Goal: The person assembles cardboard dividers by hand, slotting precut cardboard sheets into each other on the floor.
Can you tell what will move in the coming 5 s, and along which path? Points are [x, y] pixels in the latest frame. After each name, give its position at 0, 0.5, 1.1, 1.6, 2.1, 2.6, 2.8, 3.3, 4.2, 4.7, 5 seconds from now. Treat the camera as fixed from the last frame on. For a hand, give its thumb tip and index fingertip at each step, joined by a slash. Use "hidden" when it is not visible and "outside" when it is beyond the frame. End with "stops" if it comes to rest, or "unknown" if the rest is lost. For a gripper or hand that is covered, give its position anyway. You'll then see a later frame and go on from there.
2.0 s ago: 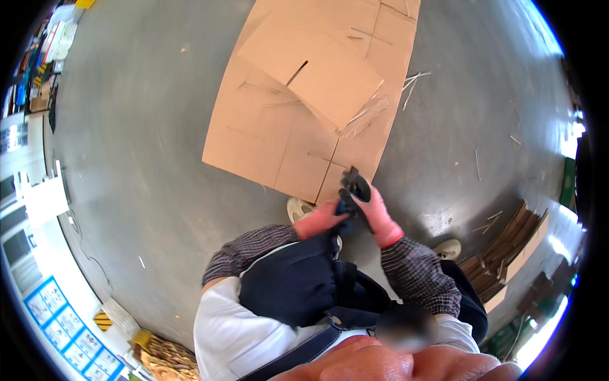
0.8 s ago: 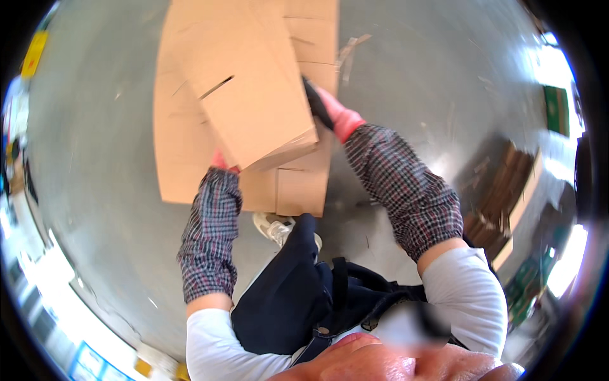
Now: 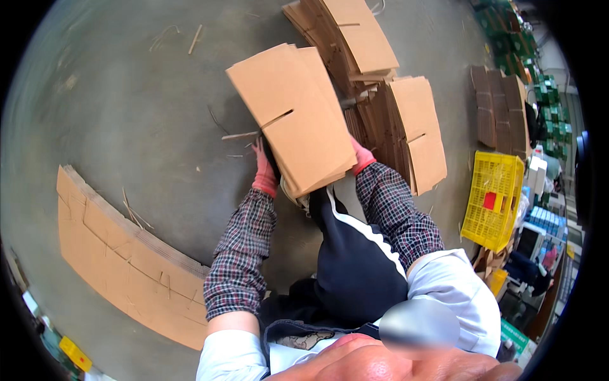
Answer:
stack of short cardboard sheets: [295, 116] [336, 116] stops
stack of long cardboard sheets: [350, 38] [350, 38] [350, 38] [350, 38] [350, 38] [350, 38] [350, 38] [347, 40] [316, 37] [298, 42] [292, 42]
left hand: [255, 139]/[273, 133] [253, 152]/[250, 144] [218, 349]/[208, 343] [243, 320]/[243, 314] [224, 309]/[226, 305] [213, 307]/[206, 304] [173, 163]/[167, 149] [308, 38]/[305, 49] [292, 30]/[290, 40] [280, 29]/[278, 41] [268, 46]/[266, 60]
right hand: [328, 137]/[323, 134] [347, 165]/[346, 158] [366, 242]/[363, 239] [372, 217]/[370, 217] [393, 176]/[381, 173] [415, 12]/[402, 12] [399, 30]/[395, 37] [359, 47]/[350, 45] [333, 28]/[326, 25] [324, 28]/[315, 26] [316, 39]/[306, 38]

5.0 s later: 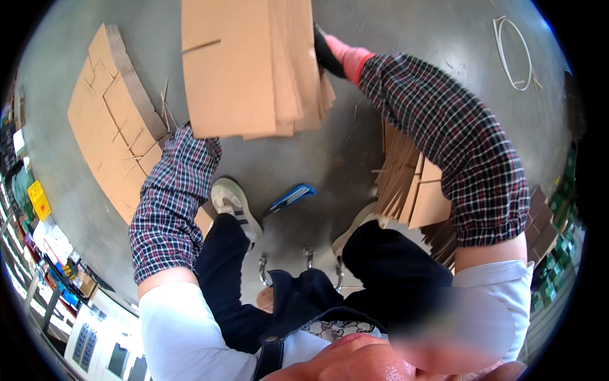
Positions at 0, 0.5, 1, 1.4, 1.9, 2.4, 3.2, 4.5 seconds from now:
stack of long cardboard sheets: [252, 62] [264, 66] [270, 35] [262, 24] [245, 20] [142, 86] [118, 103] [118, 103]
long two-slot cardboard sheet: hidden hidden hidden hidden hidden hidden [109, 98] [326, 21]
short one-slot cardboard sheet: hidden hidden hidden hidden hidden hidden [447, 52] [311, 9]
left hand: [227, 67]/[242, 72] [251, 122]/[263, 127] [217, 79]/[234, 82] [251, 57]/[247, 50] [233, 72]/[216, 55] [138, 126]/[141, 117] [116, 124]/[110, 126] [304, 44]/[299, 28]
right hand: [305, 40]/[298, 33] [313, 84]/[305, 80] [334, 46]/[316, 52] [326, 32]/[303, 40] [291, 55]/[271, 71] [193, 103]/[189, 88] [456, 81]/[486, 62] [354, 50]/[336, 27]

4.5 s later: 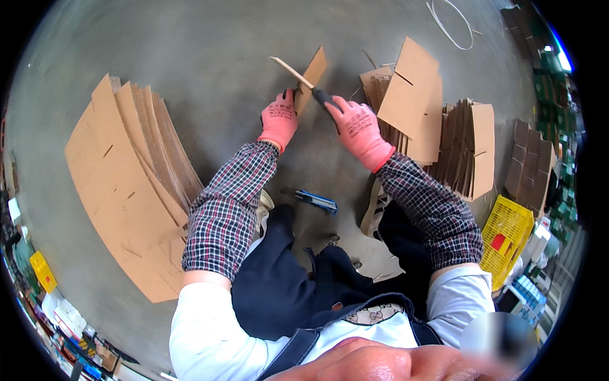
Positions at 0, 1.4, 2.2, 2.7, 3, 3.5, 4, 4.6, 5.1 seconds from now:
long two-slot cardboard sheet: [308, 81] [315, 101] [310, 101] [310, 95] [311, 53] [266, 18] stops
short one-slot cardboard sheet: [300, 77] [303, 99] [325, 85] [320, 84] [337, 28] outside stops
short one-slot cardboard sheet: [409, 86] [409, 86] [271, 105] [273, 112] [282, 61] [299, 13] stops
long two-slot cardboard sheet: [119, 167] [119, 167] [119, 167] [119, 167] [119, 167] [122, 166] [288, 105] [304, 95] [293, 117]
short one-slot cardboard sheet: hidden hidden [404, 112] [404, 112] [404, 112] [419, 116] [401, 88] [295, 88] [308, 104]
left hand: [294, 108]/[290, 94] [303, 130]/[295, 109] [280, 136]/[279, 124] [282, 136]/[277, 123] [187, 169]/[145, 155] [122, 192]/[106, 186] [271, 135]/[268, 112] [290, 116]/[294, 103] [259, 164]/[248, 142]
right hand: [338, 120]/[325, 102] [323, 131]/[321, 109] [315, 153]/[305, 135] [300, 135]/[288, 119] [321, 73]/[307, 48] [419, 118]/[449, 113] [416, 105]/[423, 91] [316, 112]/[308, 87] [421, 124]/[449, 122]

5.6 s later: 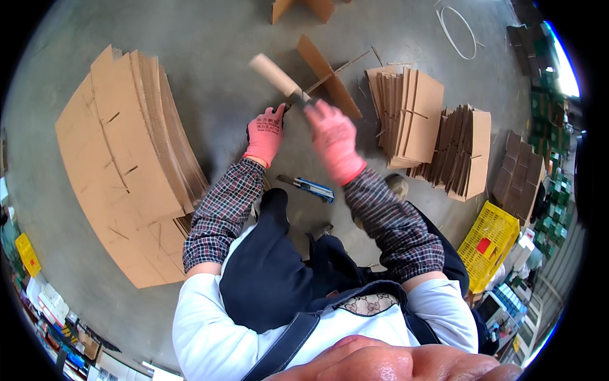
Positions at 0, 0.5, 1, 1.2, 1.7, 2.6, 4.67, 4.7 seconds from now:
long two-slot cardboard sheet: [312, 89] [297, 94] outside outside hidden hidden hidden hidden
short one-slot cardboard sheet: [329, 76] [318, 78] [364, 5] [364, 5] [364, 5] hidden hidden hidden
short one-slot cardboard sheet: [288, 86] [267, 101] outside outside outside hidden hidden hidden
long two-slot cardboard sheet: hidden hidden [111, 148] [116, 145] [295, 101] [299, 114] [316, 47] [318, 27]
short one-slot cardboard sheet: [423, 116] [423, 116] [423, 116] [428, 107] [432, 101] [312, 91] [363, 51] [361, 31]
short one-slot cardboard sheet: hidden hidden hidden hidden hidden [419, 111] [294, 40] [298, 27]
left hand: [277, 124]/[279, 107] [278, 136]/[266, 110] [125, 175]/[110, 172] [114, 169]/[97, 170] [277, 119]/[280, 98] [294, 119]/[304, 106] [203, 142]/[161, 122] [181, 141]/[136, 127]
right hand: [319, 129]/[307, 107] [299, 124]/[287, 108] [333, 50]/[341, 25] [412, 104]/[439, 99] [433, 113]/[445, 109] [336, 120]/[333, 95] [317, 60]/[306, 39] [320, 41]/[311, 19]

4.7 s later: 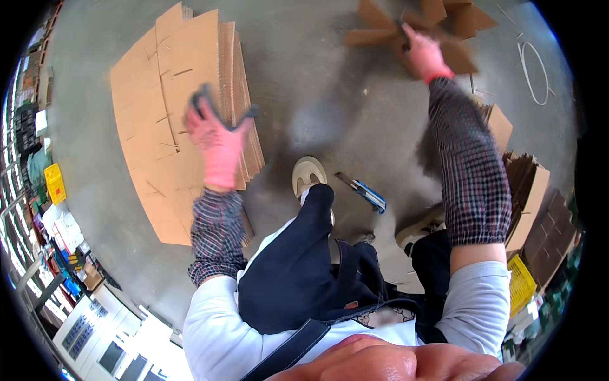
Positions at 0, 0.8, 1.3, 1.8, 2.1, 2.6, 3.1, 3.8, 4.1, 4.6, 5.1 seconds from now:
long two-slot cardboard sheet: [409, 33] [399, 9] [399, 9] [399, 9] [399, 9] hidden hidden hidden hidden hidden hidden
short one-slot cardboard sheet: [451, 50] [467, 47] [467, 47] [467, 47] [467, 47] [467, 47] [467, 47] [467, 47] [467, 47] hidden hidden
short one-slot cardboard sheet: [390, 29] [433, 34] [433, 34] [433, 34] [433, 34] [433, 34] [433, 34] [433, 34] [433, 34] hidden hidden
long two-slot cardboard sheet: [195, 86] [392, 97] [380, 119] [379, 104] [380, 111] [375, 118] [386, 112] [390, 115] [385, 111] [427, 43] [427, 43]
short one-slot cardboard sheet: hidden [475, 145] [390, 115] [387, 92] [387, 97] [400, 109] [409, 104] [413, 105] [405, 102] [462, 55] [462, 55]
short one-slot cardboard sheet: hidden hidden [485, 151] [485, 151] [485, 151] [477, 142] [501, 148] [366, 116] [351, 110] [420, 51] [420, 51]
long two-slot cardboard sheet: hidden [192, 79] [192, 79] [192, 79] [192, 79] [192, 79] [192, 79] [192, 79] [192, 79] [181, 90] [352, 96]
left hand: [251, 116]/[205, 92] [351, 127]/[361, 94] [363, 129]/[372, 119] [369, 123]/[379, 107] [370, 126]/[378, 107] [338, 144]/[343, 123] [350, 137]/[356, 119] [355, 134]/[361, 126] [356, 141]/[354, 123] [182, 104]/[152, 89] [319, 122]/[327, 98]
right hand: [408, 48]/[403, 24] [478, 161]/[491, 165] [401, 168]/[396, 150] [407, 132]/[401, 109] [398, 128]/[395, 106] [484, 150]/[499, 154] [516, 156]/[516, 153] [379, 146]/[377, 124] [371, 136]/[366, 117] [431, 90]/[458, 71] [495, 160]/[500, 155]

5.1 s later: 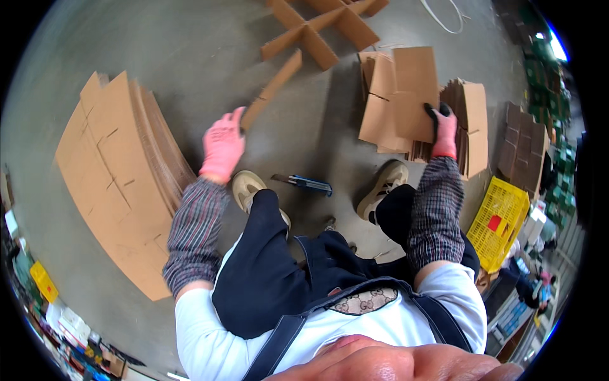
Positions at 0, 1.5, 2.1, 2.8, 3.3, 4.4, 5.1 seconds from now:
long two-slot cardboard sheet: [262, 100] [286, 105] [288, 107] [288, 103] [291, 2] stops
short one-slot cardboard sheet: [416, 93] [299, 87] [299, 89] [298, 87] [325, 1] [317, 9] [317, 9]
short one-slot cardboard sheet: hidden [397, 100] [254, 149] [254, 126] [266, 4] [271, 13] [271, 13]
long two-slot cardboard sheet: hidden hidden [129, 154] [129, 154] [129, 154] [275, 99] [282, 106]
short one-slot cardboard sheet: hidden hidden [395, 103] [395, 103] [395, 103] [402, 100] [278, 87]
left hand: [240, 134]/[240, 110] [265, 149]/[252, 125] [273, 146]/[270, 133] [268, 146]/[265, 137] [270, 160]/[256, 135] [247, 132]/[247, 112] [267, 126]/[271, 110]
right hand: [427, 106]/[432, 100] [399, 108]/[421, 102] [288, 181]/[268, 169] [284, 143]/[273, 125] [282, 17]/outside [401, 104]/[421, 103] [302, 115]/[290, 96]

